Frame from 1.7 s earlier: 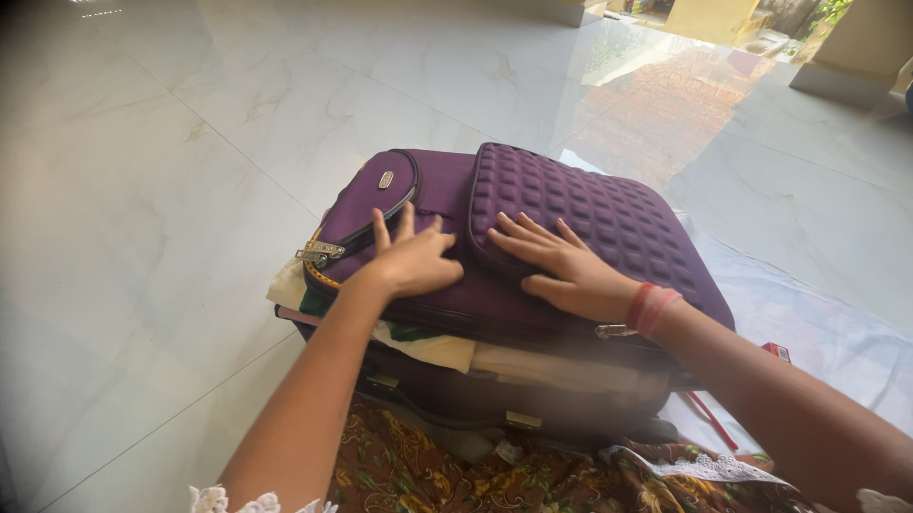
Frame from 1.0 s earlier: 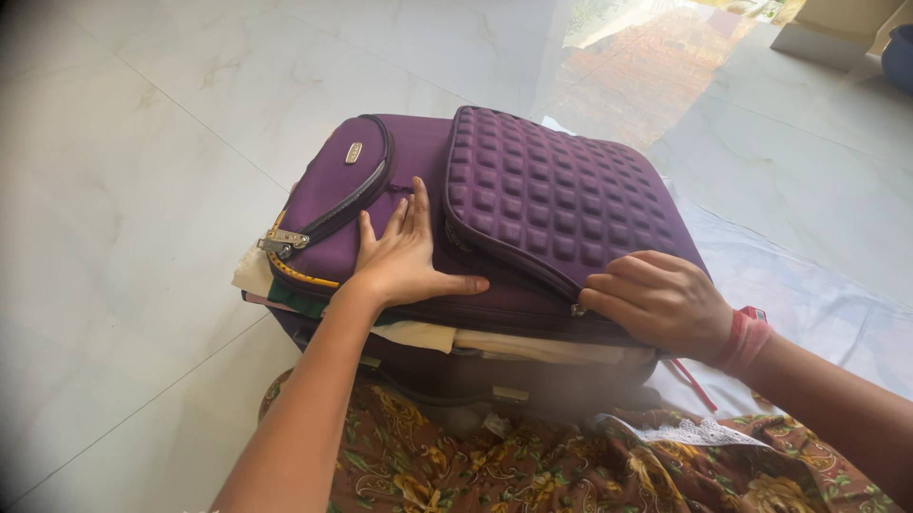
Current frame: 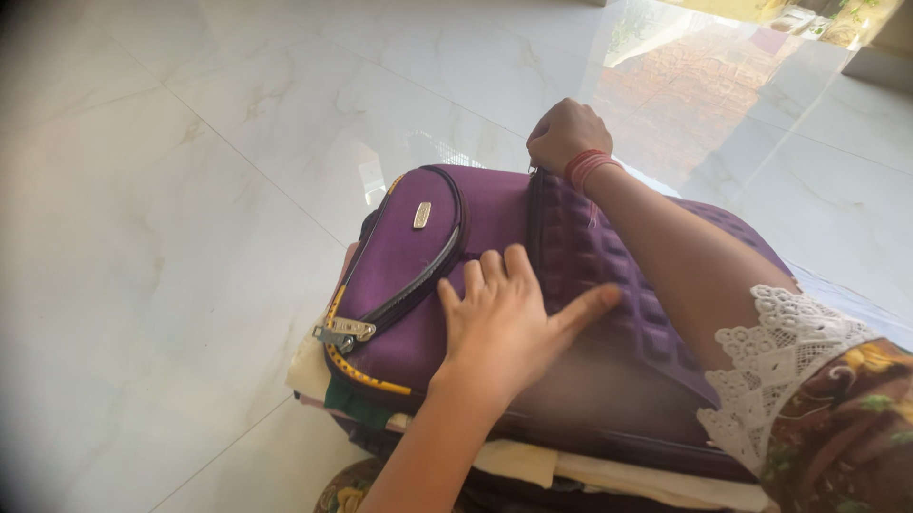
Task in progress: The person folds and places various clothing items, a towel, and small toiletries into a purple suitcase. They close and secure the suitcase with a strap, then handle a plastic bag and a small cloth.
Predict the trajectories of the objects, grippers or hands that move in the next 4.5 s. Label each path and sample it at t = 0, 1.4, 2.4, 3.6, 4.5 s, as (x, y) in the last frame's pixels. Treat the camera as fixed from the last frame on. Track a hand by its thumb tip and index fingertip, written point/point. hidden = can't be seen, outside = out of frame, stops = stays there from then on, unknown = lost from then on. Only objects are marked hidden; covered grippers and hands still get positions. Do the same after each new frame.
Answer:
purple suitcase with red-lined lid: (549, 328) (549, 329) (567, 327) (545, 216) (585, 303)
left hand: (611, 304)/(508, 251) (589, 272)/(539, 217) (576, 450)/(592, 296) (647, 272)/(647, 229) outside
right hand: (539, 146)/(532, 145) (614, 170)/(628, 163) (678, 483)/(635, 390) (675, 223)/(648, 185) outside

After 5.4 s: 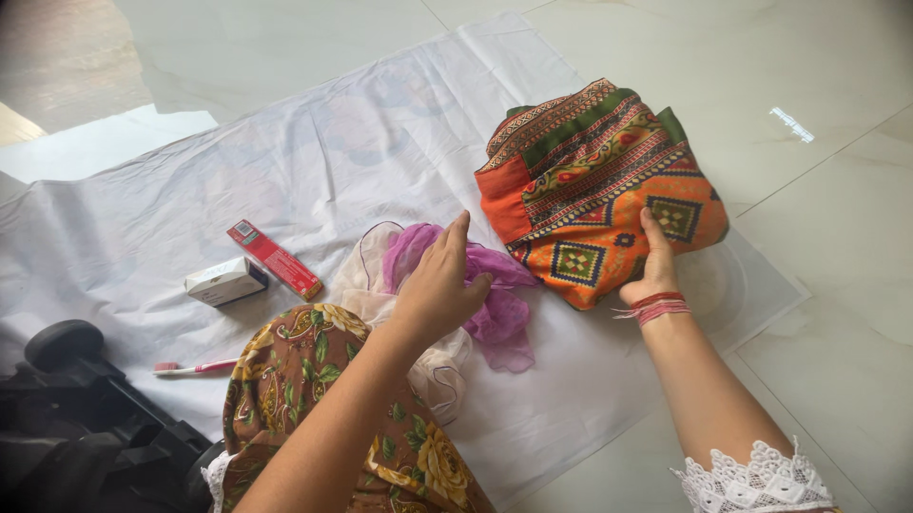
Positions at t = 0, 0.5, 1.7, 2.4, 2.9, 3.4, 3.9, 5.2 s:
orange patterned folded garment: (602, 192) (594, 189) outside outside outside outside outside outside
lime green folded garment: hidden hidden outside outside outside outside outside (486, 154)
left hand: (485, 282)/(459, 214) (473, 284)/(447, 239) outside outside outside outside (103, 275)/outside (311, 203)/(304, 200)
right hand: (648, 210)/(635, 210) (625, 210)/(626, 211) outside outside outside outside/(9, 349) (145, 271)/(169, 190) (536, 129)/(510, 124)

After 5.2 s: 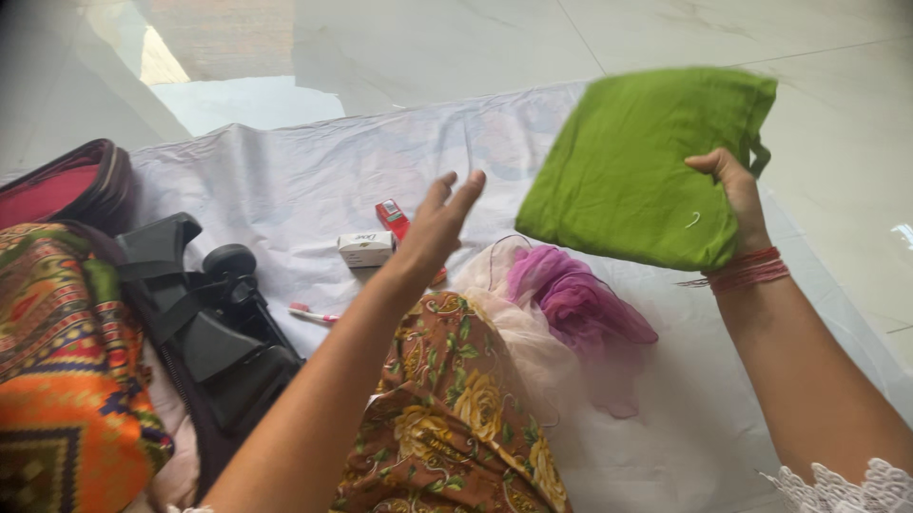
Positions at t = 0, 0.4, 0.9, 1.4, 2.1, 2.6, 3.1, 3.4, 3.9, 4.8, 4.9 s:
lime green folded garment: (649, 168) (147, 232) outside (18, 396) (172, 374) stops
pink and white toothbrush: (266, 369) (266, 369) (266, 369) (266, 369) (266, 369) (351, 335) (395, 200) (439, 227) (455, 199) outside outside
red toothpaste box: (410, 258) (410, 258) (410, 258) (410, 258) (410, 258) (410, 258) (419, 248) (424, 244) (445, 197) outside outside
white Dove soap box: (378, 259) (378, 259) (378, 259) (378, 259) (378, 259) (378, 259) (378, 259) (404, 255) (370, 182) outside outside
left hand: (476, 180)/(454, 178) outside/(128, 128) outside outside (94, 302)/(36, 252) (347, 289)/(337, 267) (312, 208)/(301, 168) (398, 274)/(398, 229) (374, 164)/(384, 182) outside outside
right hand: (698, 156)/(667, 146) (348, 133)/(289, 125) (27, 357)/(56, 318) (2, 380)/outside (194, 237)/(184, 220) (364, 342)/(368, 318) (404, 217)/(408, 216) (423, 249)/(444, 235) (461, 185)/(448, 192) (49, 149)/outside (82, 144)/(32, 178)

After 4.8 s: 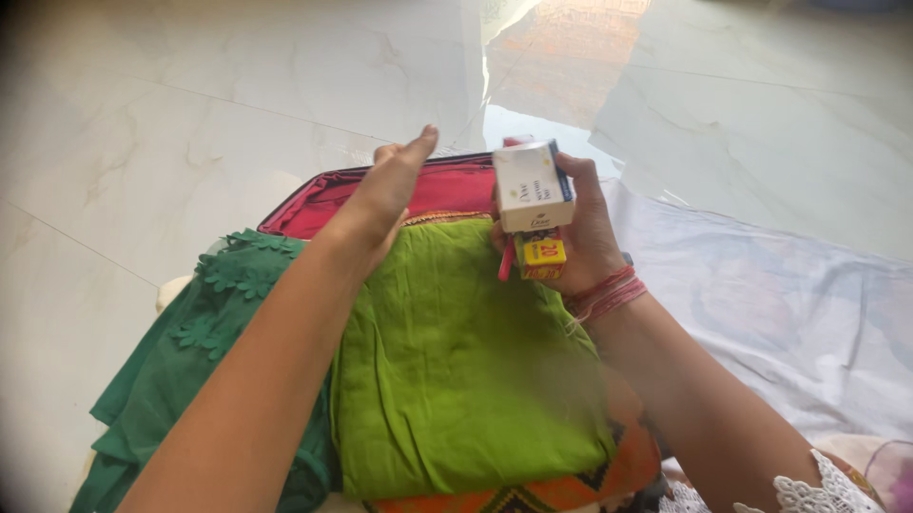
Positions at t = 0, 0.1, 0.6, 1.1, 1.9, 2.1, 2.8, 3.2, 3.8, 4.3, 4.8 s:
purple suitcase with red-lined lid: (399, 321) (399, 321) (399, 321) (420, 271) (396, 220) (377, 224) (367, 218) (345, 220) (364, 242) (351, 241) (332, 307)
pink and white toothbrush: (506, 256) (494, 236) (492, 267) (508, 272) (473, 255) (386, 46) hidden hidden hidden hidden hidden
red toothpaste box: (538, 242) (527, 230) (522, 252) (532, 242) (513, 181) (388, 88) hidden hidden hidden hidden hidden
white Dove soap box: (532, 185) (532, 184) (529, 226) (545, 226) (514, 209) (393, 149) (346, 196) hidden hidden hidden hidden
left hand: (432, 133)/(402, 151) (399, 146)/(386, 157) (422, 208)/(404, 197) (427, 209)/(408, 204) (372, 196)/(370, 160) (374, 224)/(367, 180) (376, 252)/(369, 206) (383, 252)/(373, 214) (498, 181)/(480, 192) (255, 243)/(248, 247) (389, 391)/(378, 343)
right hand: (566, 158)/(512, 154) (559, 155)/(509, 166) (561, 210)/(511, 204) (577, 217)/(525, 211) (549, 194)/(506, 184) (408, 163)/(412, 76) (355, 205)/(347, 181) (400, 139)/(333, 124) (428, 104)/(386, 74) (418, 95)/(402, 72) (471, 96)/(404, 62)

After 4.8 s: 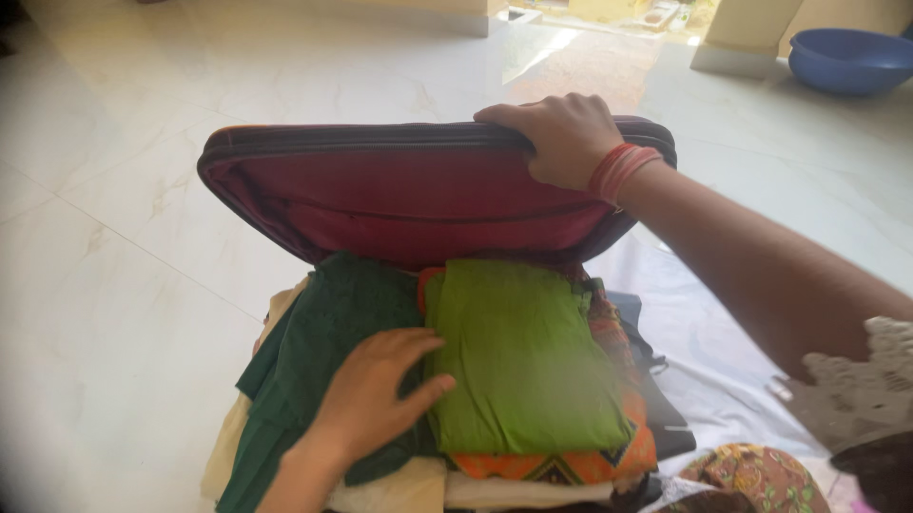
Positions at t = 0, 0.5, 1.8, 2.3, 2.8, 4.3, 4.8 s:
purple suitcase with red-lined lid: (442, 299) (457, 415) (433, 250) (445, 348) stops
black strap with ring buckle: hidden hidden (645, 345) (645, 345) (669, 316) (483, 306) (483, 326)
left hand: (441, 384)/(432, 342) (264, 499)/(342, 371) (502, 358)/(475, 285) (496, 365)/(472, 287) (490, 364)/(467, 288) (462, 332)/(458, 300) (123, 331)/(146, 320)
right hand: (537, 148)/(486, 115) (582, 392)/(496, 345) (538, 144)/(518, 78) (660, 325)/(635, 282) (700, 305)/(690, 313) (458, 325)/(444, 289) (459, 342)/(439, 306)

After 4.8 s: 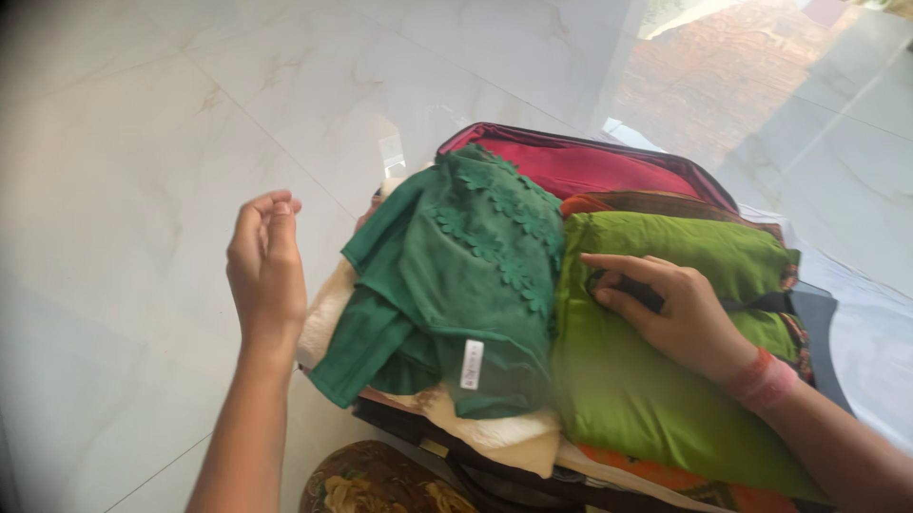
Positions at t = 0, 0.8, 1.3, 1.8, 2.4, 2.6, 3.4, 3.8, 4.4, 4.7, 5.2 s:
black strap with ring buckle: (635, 292) (624, 301) (617, 306) (612, 303) (622, 295) (691, 313) (670, 307) (669, 312) (665, 309) (622, 257) (575, 281)
black strap with clip buckle: hidden hidden hidden (302, 221) (466, 242) (469, 251) (407, 231) (313, 185) (465, 254) stops
left hand: (284, 215)/(297, 211) (378, 206)/(386, 221) (377, 242)/(381, 211) (297, 207)/(292, 213) (463, 252)/(474, 205) (462, 277)/(503, 232) (422, 241)/(431, 213) (319, 142)/(303, 140) (511, 289)/(531, 266) (513, 277)/(517, 264) (510, 285)/(511, 273)
right hand: (602, 303)/(587, 260) (593, 302)/(574, 261) (588, 298)/(568, 263) (585, 298)/(566, 264) (588, 298)/(578, 237) (570, 331)/(524, 252) (573, 331)/(500, 277) (573, 332)/(502, 283) (567, 299)/(549, 268) (608, 244)/(606, 209) (564, 286)/(554, 268)

